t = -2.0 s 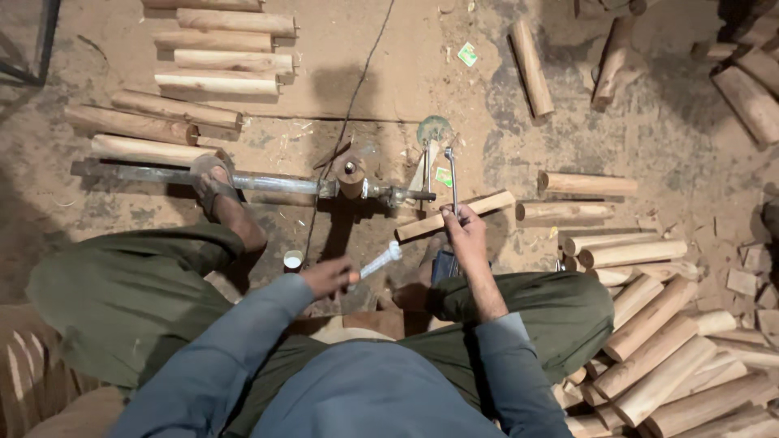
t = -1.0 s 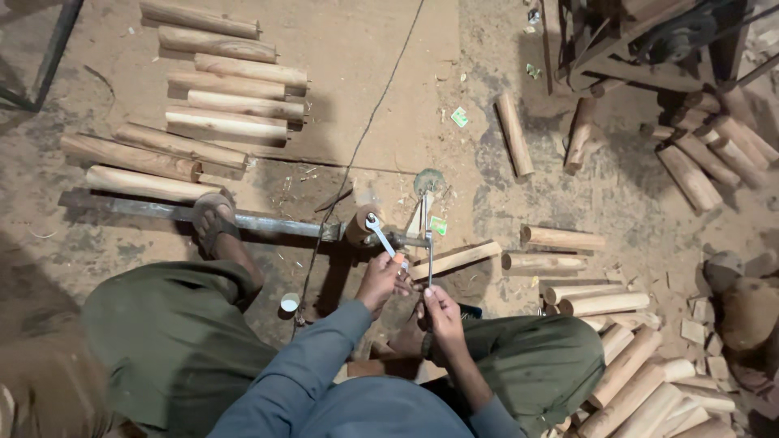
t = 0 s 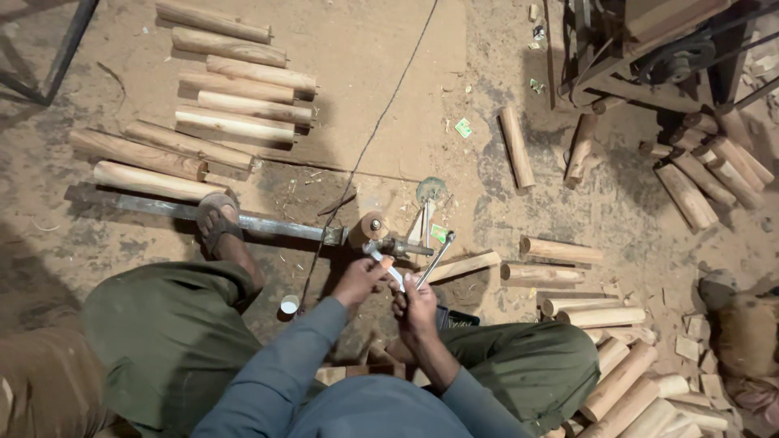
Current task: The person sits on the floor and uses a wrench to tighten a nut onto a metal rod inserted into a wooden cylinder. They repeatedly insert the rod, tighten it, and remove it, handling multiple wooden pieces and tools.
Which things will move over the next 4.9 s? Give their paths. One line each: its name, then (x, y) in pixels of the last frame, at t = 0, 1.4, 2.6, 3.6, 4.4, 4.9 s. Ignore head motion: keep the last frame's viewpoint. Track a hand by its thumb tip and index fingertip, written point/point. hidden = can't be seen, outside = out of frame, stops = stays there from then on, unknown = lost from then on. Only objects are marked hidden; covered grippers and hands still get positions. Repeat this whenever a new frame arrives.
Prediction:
open-ended steel wrench: (386, 266) (371, 240) (378, 275) (368, 240) (366, 240) (363, 246)
long steel ring spanner: (433, 264) (437, 278) (414, 251) (394, 253) (386, 265) (365, 274)
left hand: (390, 259)/(391, 267) (373, 250)/(375, 270) (371, 251)/(361, 254) (365, 253)/(364, 259) (360, 237)/(364, 255) (363, 235)/(367, 251)
right hand: (408, 275)/(403, 282) (430, 297)/(411, 297) (393, 283)/(396, 285) (371, 280)/(370, 276) (387, 284)/(375, 288) (365, 278)/(352, 284)

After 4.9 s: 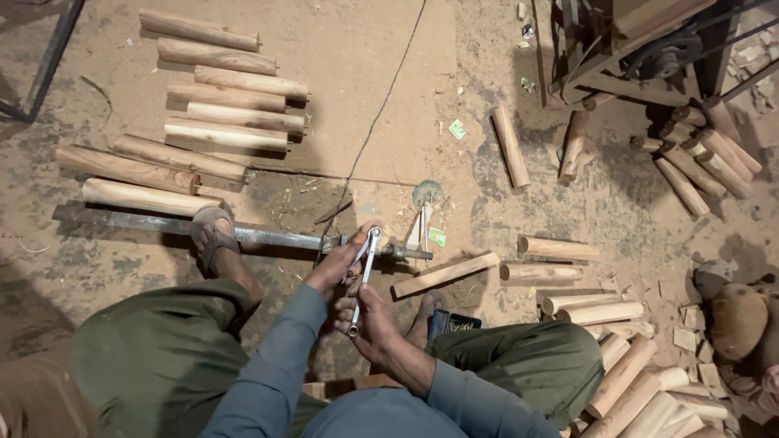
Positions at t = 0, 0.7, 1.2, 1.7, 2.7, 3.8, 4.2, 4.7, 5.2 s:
open-ended steel wrench: (360, 253) (363, 248) (357, 256) (353, 264) (368, 249) (365, 255) (364, 255) (367, 267) (334, 258)
long steel ring spanner: (364, 281) (384, 266) (355, 281) (346, 286) (367, 273) (369, 278) (401, 266) (382, 277) (351, 284)
left hand: (361, 242)/(365, 258) (364, 231)/(362, 263) (361, 234)/(366, 255) (373, 248)/(370, 264) (395, 255)/(377, 240) (376, 270)/(371, 270) (376, 264)/(365, 266) (377, 264)/(373, 273) (335, 243)/(342, 264)
right hand: (364, 285)/(351, 293) (376, 285)/(367, 300) (356, 281)/(345, 291) (344, 279)/(332, 292) (360, 284)/(357, 304) (372, 287)/(354, 302) (417, 269)/(417, 286) (392, 287)/(388, 297) (368, 234)/(374, 229)

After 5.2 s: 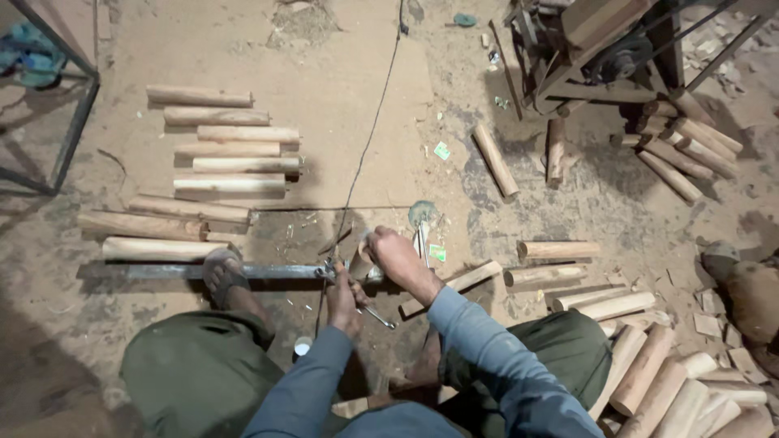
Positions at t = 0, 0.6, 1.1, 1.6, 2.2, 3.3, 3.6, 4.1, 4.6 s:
left hand: (339, 264)/(348, 283) (349, 266)/(362, 285) (352, 264)/(364, 284) (353, 264)/(365, 283) (353, 263)/(365, 282) (355, 263)/(366, 282) (356, 262)/(367, 282) (359, 266)/(369, 282) (360, 267)/(371, 277)

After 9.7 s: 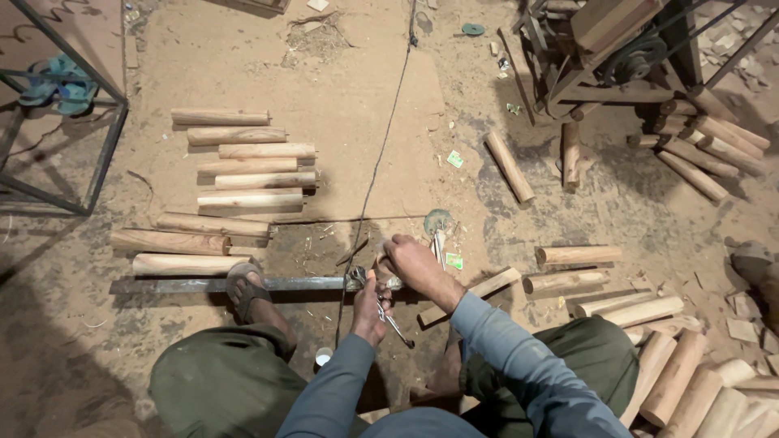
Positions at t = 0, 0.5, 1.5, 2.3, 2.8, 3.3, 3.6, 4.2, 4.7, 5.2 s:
open-ended steel wrench: (364, 283) (363, 283) (361, 281) (332, 267) (384, 232) (394, 240) (393, 228) (395, 234) (396, 240) (390, 228)
long steel ring spanner: (382, 310) (381, 310) (382, 308) (347, 298) (370, 239) (377, 243) (365, 233) (368, 242) stops
wooden cylinder with threaded rod: (383, 265) (383, 265) (383, 265) (383, 265) (383, 247) (382, 244) (381, 244) (384, 253) (380, 258) (380, 260)
metal clamp handle rod: (441, 253) (441, 253) (441, 253) (441, 253) (436, 247) (432, 247) (446, 271) (437, 308) (441, 319) (441, 319)
left hand: (371, 273)/(382, 287) (371, 274)/(381, 288) (366, 271)/(383, 282) (343, 259)/(346, 284) (381, 233)/(379, 232) (390, 235)/(388, 228) (383, 231)/(388, 223) (382, 242)/(385, 235) (386, 241)/(389, 232) (389, 225)/(382, 229)
right hand: (387, 265)/(390, 257) (388, 266)/(388, 256) (385, 283)/(380, 273) (456, 276)/(456, 282) (427, 252)/(435, 247) (434, 224)/(428, 239) (449, 250)/(436, 261) (427, 267)/(431, 271) (442, 229)/(432, 252) (381, 280)/(386, 246)

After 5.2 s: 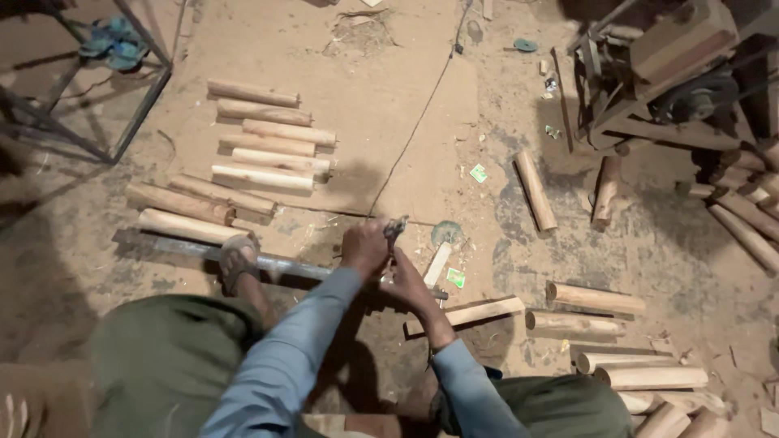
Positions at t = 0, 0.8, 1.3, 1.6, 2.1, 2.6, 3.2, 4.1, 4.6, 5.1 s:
open-ended steel wrench: (393, 227) (346, 277) (314, 310) (373, 291) (335, 291) (311, 269) (303, 165) (250, 124) (329, 178) (391, 223)
long steel ring spanner: (372, 241) (354, 357) (350, 343) (344, 320) (329, 321) (307, 307) (310, 207) (258, 168) (318, 192) (375, 233)
wooden cylinder with threaded rod: (379, 258) (287, 197) (236, 181) stops
wooden cylinder with drilled hole: hidden hidden hidden outside outside (585, 409) (624, 343) (370, 234) (350, 251) (368, 232)
left hand: (393, 224)/(385, 228) (408, 410)/(401, 411) (370, 362)/(363, 357) (381, 292)/(373, 302) (343, 285)/(344, 298) (312, 263)/(312, 285) (308, 157)/(302, 188) (255, 124)/(269, 161) (341, 174)/(332, 207) (386, 226)/(379, 227)
right hand: (377, 279)/(389, 245) (244, 193)/(263, 165) (478, 233)/(485, 222) outside (536, 433)/(551, 421) outside/(580, 414) (593, 372)/(625, 356) (387, 255)/(397, 244) (356, 280)/(363, 258) (376, 270)/(377, 260)

